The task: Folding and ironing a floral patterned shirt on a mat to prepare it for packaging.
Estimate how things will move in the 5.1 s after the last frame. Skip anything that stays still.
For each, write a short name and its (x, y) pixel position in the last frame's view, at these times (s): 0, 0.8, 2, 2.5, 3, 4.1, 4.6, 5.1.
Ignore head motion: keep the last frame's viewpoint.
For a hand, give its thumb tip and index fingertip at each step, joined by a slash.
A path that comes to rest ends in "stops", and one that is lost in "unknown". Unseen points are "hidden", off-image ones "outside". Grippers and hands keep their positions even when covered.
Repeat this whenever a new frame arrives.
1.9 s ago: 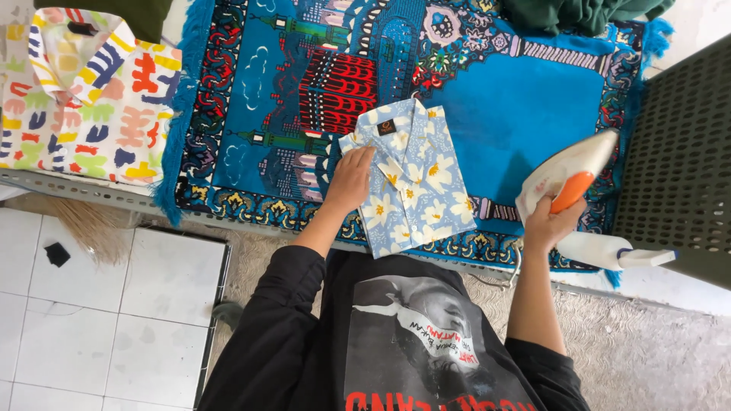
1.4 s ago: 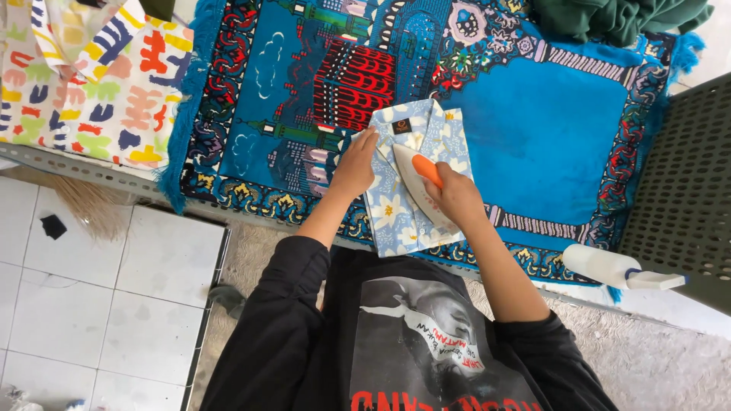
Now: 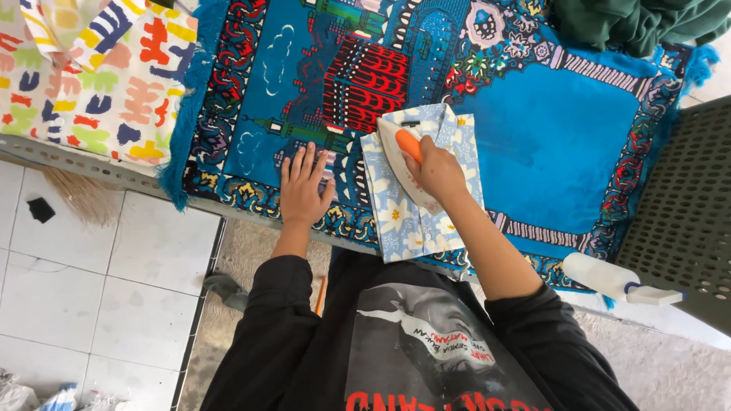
light blue floral shirt: (421, 183) (421, 183) (421, 183) (421, 183) (425, 163) (422, 165) (427, 173) (427, 173)
white iron with orange handle: (410, 163) (467, 236) (451, 177) (454, 264) (390, 210) (404, 276) (460, 225) (487, 146)
left hand: (331, 178)/(327, 151) (329, 177)/(324, 150) (330, 176)/(325, 149) (330, 161)/(319, 145) (358, 130)/(355, 127) (350, 128)/(352, 123) (380, 168)/(377, 136) (380, 180)/(372, 147)
right hand: (404, 158)/(423, 156) (468, 223)/(483, 227) (448, 167)/(466, 176) (453, 259)/(468, 266) (390, 226)/(406, 225) (401, 292)/(414, 295) (464, 222)/(471, 227) (485, 134)/(498, 145)

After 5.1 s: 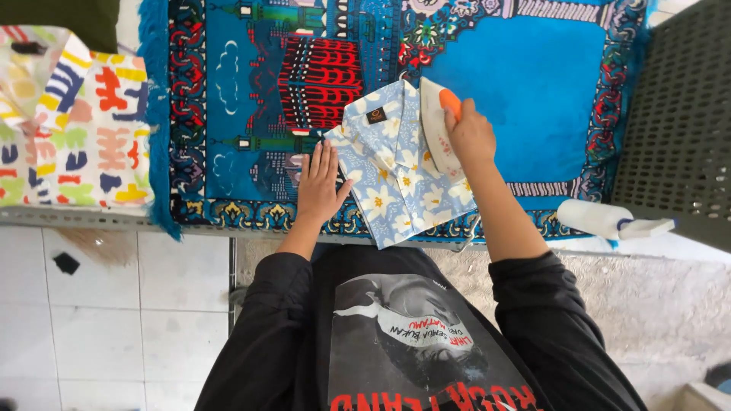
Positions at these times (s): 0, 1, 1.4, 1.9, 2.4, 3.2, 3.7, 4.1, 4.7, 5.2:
light blue floral shirt: (400, 164) (386, 160) (389, 162) (384, 160) (384, 173) (381, 170) (380, 170) (379, 173) (378, 172) (383, 167)
white iron with orange handle: (443, 126) (549, 185) stops
left hand: (351, 178)/(336, 147) (361, 193)/(345, 196) (369, 197)/(364, 189) (361, 201)/(363, 197) (346, 203)/(355, 203) (354, 214)/(353, 200) (349, 206)/(346, 189) (345, 216)/(343, 199) (344, 208)/(341, 189) (347, 189)/(355, 176)
right hand: (447, 109)/(464, 116) (528, 197)/(545, 195) (449, 215)/(465, 201) (447, 191)/(450, 191) (428, 200)/(430, 207) (424, 211)/(440, 203) (437, 202)/(435, 190) (434, 210)/(433, 206) (422, 214)/(427, 217) (442, 196)/(433, 197)

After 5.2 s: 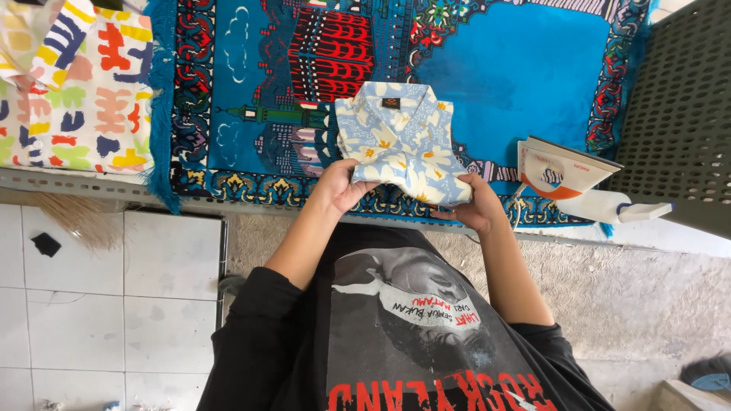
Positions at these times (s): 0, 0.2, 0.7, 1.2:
light blue floral shirt: (399, 146) (396, 147) (391, 163) (399, 160)
left hand: (362, 165)/(369, 155) (362, 169)/(368, 161) (349, 184)/(328, 162) (445, 134)/(466, 98)
right hand: (459, 174)/(448, 178) (457, 179)/(445, 183) (431, 207)/(430, 213) (419, 221)/(426, 222)

